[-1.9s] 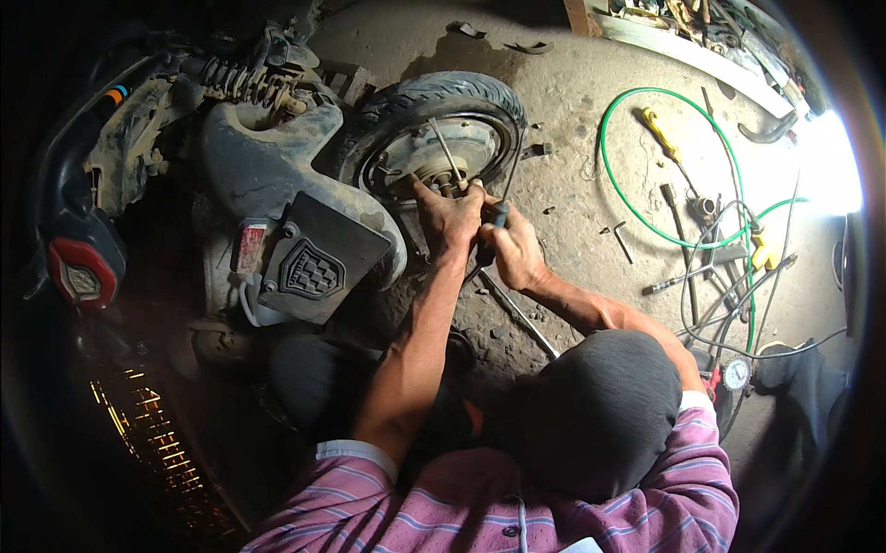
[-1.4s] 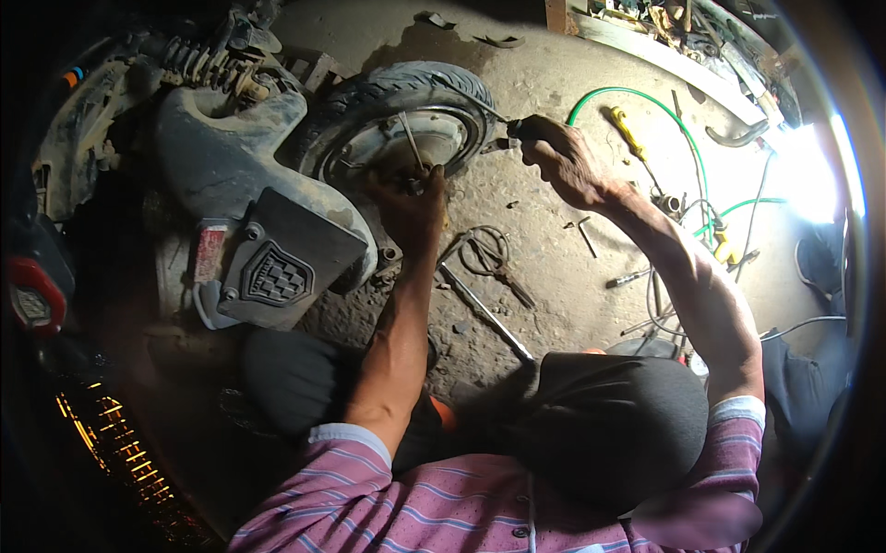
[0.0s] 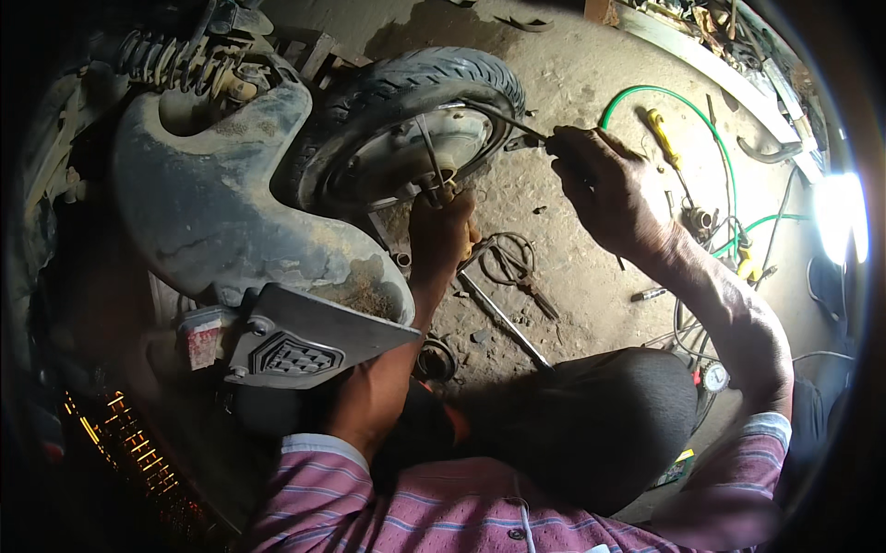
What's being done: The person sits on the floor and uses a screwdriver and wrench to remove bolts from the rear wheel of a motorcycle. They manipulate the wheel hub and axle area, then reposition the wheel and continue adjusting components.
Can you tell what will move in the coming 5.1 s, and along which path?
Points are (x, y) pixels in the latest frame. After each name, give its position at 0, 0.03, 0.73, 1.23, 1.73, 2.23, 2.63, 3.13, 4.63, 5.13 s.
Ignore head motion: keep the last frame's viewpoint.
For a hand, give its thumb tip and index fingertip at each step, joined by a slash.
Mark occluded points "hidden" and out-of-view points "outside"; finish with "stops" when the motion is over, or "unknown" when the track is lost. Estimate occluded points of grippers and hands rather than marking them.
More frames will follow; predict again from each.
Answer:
yellow-handled screwdriver: (439, 177) (440, 178) (408, 209) (413, 202) (413, 196) (419, 195) (407, 190) (416, 189) (425, 221) (428, 196)
dark-handled screwdriver: (545, 138) (546, 136) (475, 128) (466, 145) (461, 143) (456, 154) (446, 179) (436, 186) (453, 164) (454, 168)
left hand: (472, 195)/(463, 202) (472, 195)/(463, 203) (440, 209)/(437, 217) (443, 200)/(442, 213) (444, 196)/(443, 208) (450, 194)/(446, 205) (435, 191)/(441, 204) (434, 198)/(438, 196) (435, 278)/(434, 245) (428, 231)/(413, 196)
right hand: (561, 162)/(557, 142) (563, 153)/(559, 136) (504, 145)/(498, 124) (486, 165)/(484, 144) (473, 164)/(476, 142) (460, 189)/(457, 170) (448, 204)/(453, 174) (434, 214)/(445, 175) (454, 204)/(449, 173) (460, 194)/(453, 170)

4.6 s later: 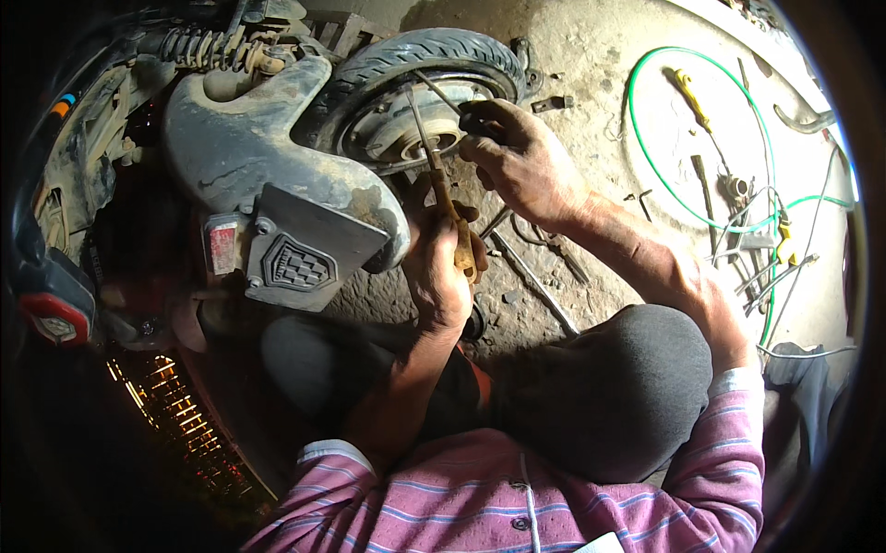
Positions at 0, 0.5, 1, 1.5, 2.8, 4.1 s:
yellow-handled screwdriver: (435, 166) (432, 141) (425, 147) (438, 143) (421, 152) (424, 154)
dark-handled screwdriver: (461, 115) (464, 119) (465, 132) (465, 130) (464, 130) (469, 143)
left hand: (442, 217)/(447, 189) (430, 169)/(423, 143) (457, 189)/(432, 156) (494, 179)/(453, 154) (448, 193)/(425, 160) (445, 164)/(416, 152)
right hand: (461, 149)/(460, 124) (469, 141)/(466, 122) (471, 155)/(469, 123) (470, 155)/(468, 121) (463, 155)/(463, 122) (478, 175)/(474, 137)

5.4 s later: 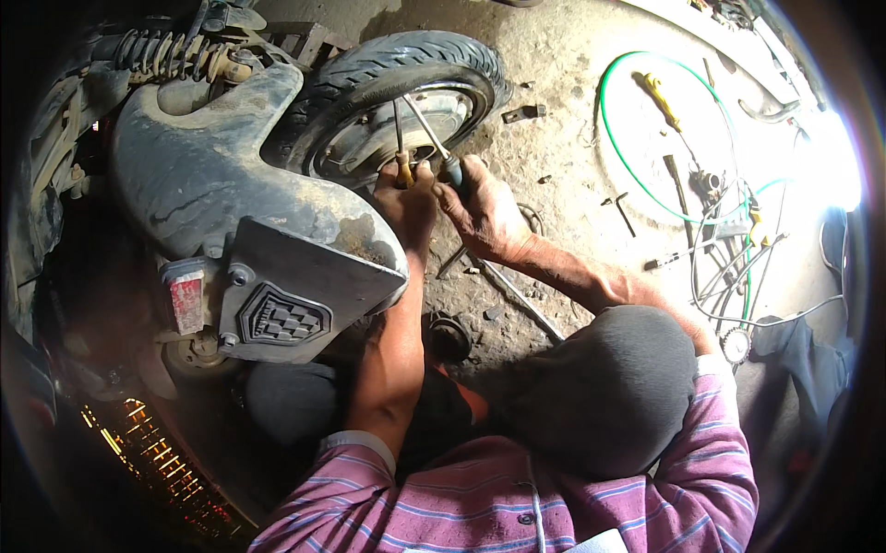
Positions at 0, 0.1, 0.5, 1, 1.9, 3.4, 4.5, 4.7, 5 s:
yellow-handled screwdriver: (401, 152) (400, 152) (406, 149) (408, 150) (409, 153) (412, 158) (415, 171) stops
dark-handled screwdriver: (446, 156) (459, 147) (450, 157) (475, 147) (479, 174) (548, 90) (553, 77) (561, 102) (560, 84)
motorcycle rear wheel with tire: (395, 120) (393, 119) (395, 118) (401, 115) (401, 113) (401, 114) (412, 110) stops
left hand: (425, 160)/(413, 160) (425, 161)/(414, 164) (430, 165)/(417, 165) (428, 160)/(418, 161) (427, 159)/(418, 162) (433, 171)/(417, 164) (435, 177)/(420, 180) stops
right hand: (447, 183)/(455, 168) (455, 176)/(460, 162) (454, 190)/(460, 168) (467, 181)/(479, 176) (488, 209)/(497, 196) (570, 109)/(556, 92) (558, 81)/(552, 78) (596, 116)/(581, 105) (581, 90)/(577, 86)

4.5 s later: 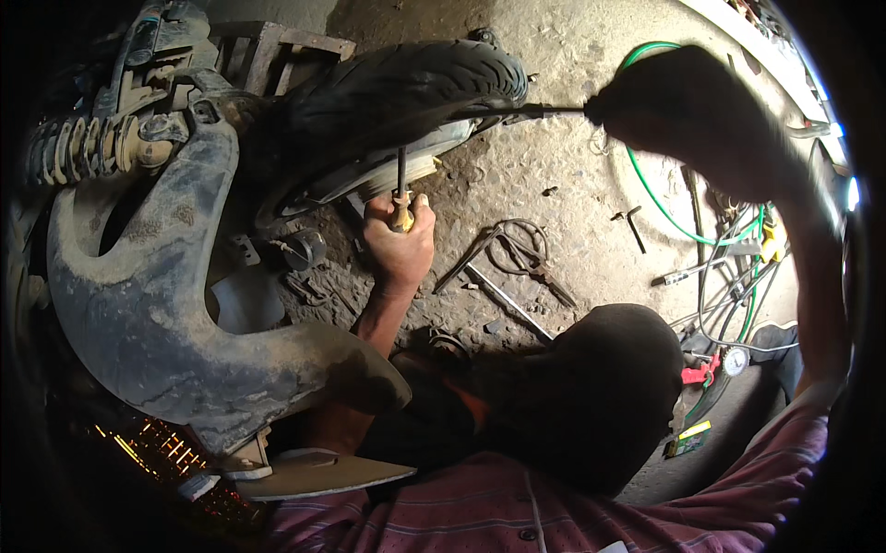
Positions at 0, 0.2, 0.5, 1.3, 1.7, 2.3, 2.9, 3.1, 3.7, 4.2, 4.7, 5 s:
yellow-handled screwdriver: (401, 194) (400, 197) (405, 196) (384, 193) (386, 191) (380, 186) (378, 174) (376, 170) (390, 163) (392, 170) (399, 174) (400, 170)
dark-handled screwdriver: (584, 109) (588, 137) (589, 111) (520, 143) (513, 109) (482, 177) (433, 158) (437, 140) (553, 146) (558, 72) (550, 94) (538, 61)
motorcycle rear wheel with tire: (392, 134) (390, 135) (389, 135) (375, 140) (371, 141) (358, 147) (363, 141) (356, 138) (369, 136) (371, 138) stops
left hand: (425, 199)/(408, 205) (423, 200)/(405, 206) (423, 202)/(406, 202) (423, 199)/(405, 193) (423, 199)/(402, 191) (419, 196)/(408, 194) (417, 183)/(398, 180) (411, 183)/(392, 177) (423, 180)/(399, 177) (424, 185)/(399, 178) (432, 185)/(412, 186) (435, 188)/(412, 185)
right hand: (593, 120)/(581, 107) (632, 163)/(614, 143) (617, 126)/(610, 115) (550, 179)/(546, 145) (545, 134)/(542, 111) (479, 209)/(494, 222) (427, 183)/(437, 169) (431, 164)/(446, 150) (560, 172)/(550, 144) (571, 75)/(585, 92) (564, 109)/(567, 122) (544, 83)/(574, 93)

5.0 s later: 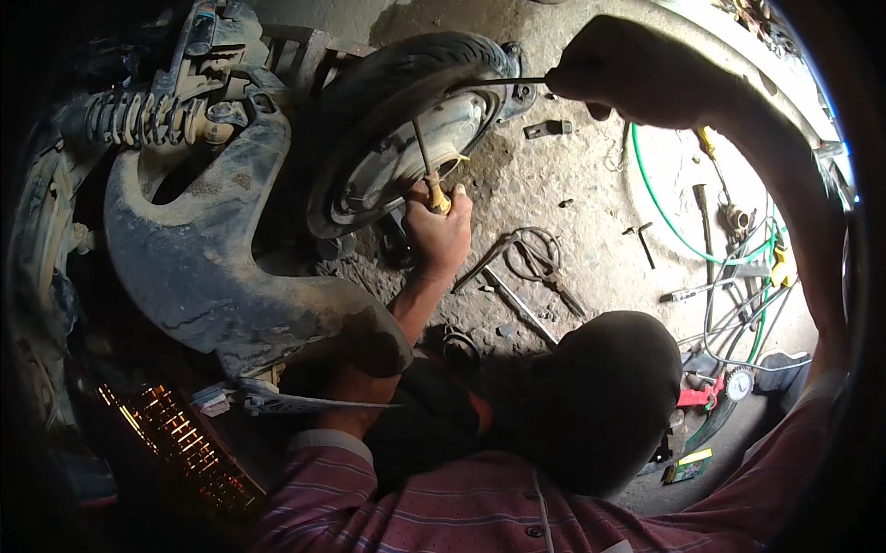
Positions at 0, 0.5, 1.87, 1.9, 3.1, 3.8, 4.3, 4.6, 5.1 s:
dark-handled screwdriver: (547, 80) (535, 87) (482, 146) (485, 145) (571, 139) (546, 101) (534, 98) (530, 123) (535, 124)
right hand: (549, 100)/(579, 110) (531, 102)/(570, 117) (473, 159)/(480, 156) (477, 161)/(485, 157) (574, 159)/(571, 154) (559, 102)/(557, 105) (528, 120)/(540, 121) (527, 136)/(530, 164) (530, 144)/(535, 166)

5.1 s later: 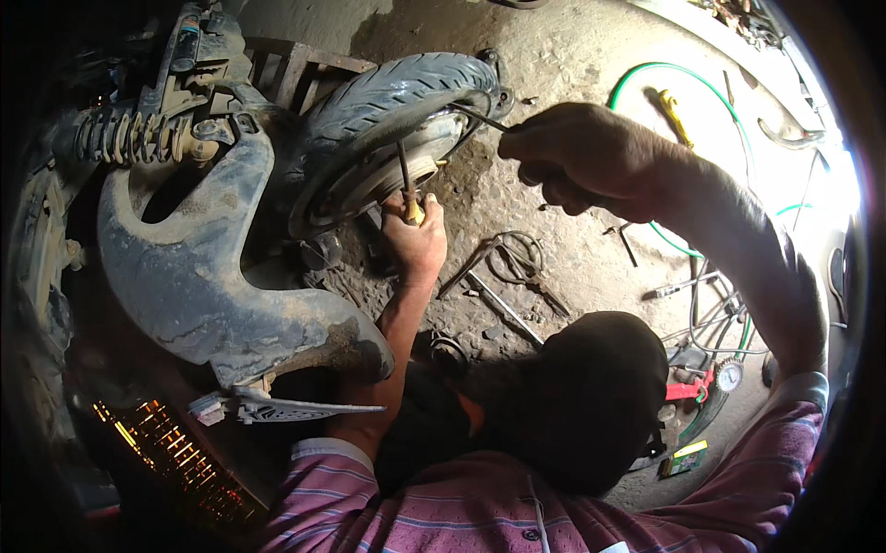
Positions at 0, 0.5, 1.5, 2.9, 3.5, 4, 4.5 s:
yellow-handled screwdriver: (407, 188) (411, 186) (408, 165) (416, 160) (430, 144) (438, 145) (449, 146)
dark-handled screwdriver: (508, 131) (501, 166) (476, 127) (520, 171) (448, 183) (342, 125) hidden
left hand: (430, 196)/(411, 190) (433, 199)/(421, 199) (436, 185)/(419, 185) (439, 181)/(419, 181) (454, 172)/(434, 171) (468, 187)/(462, 185) (476, 173)/(470, 192)
right hand: (503, 151)/(509, 172) (489, 189)/(492, 183) (468, 157)/(490, 136) (537, 221)/(528, 174) (500, 217)/(480, 184) (373, 138)/(391, 112) (404, 171)/(393, 150)

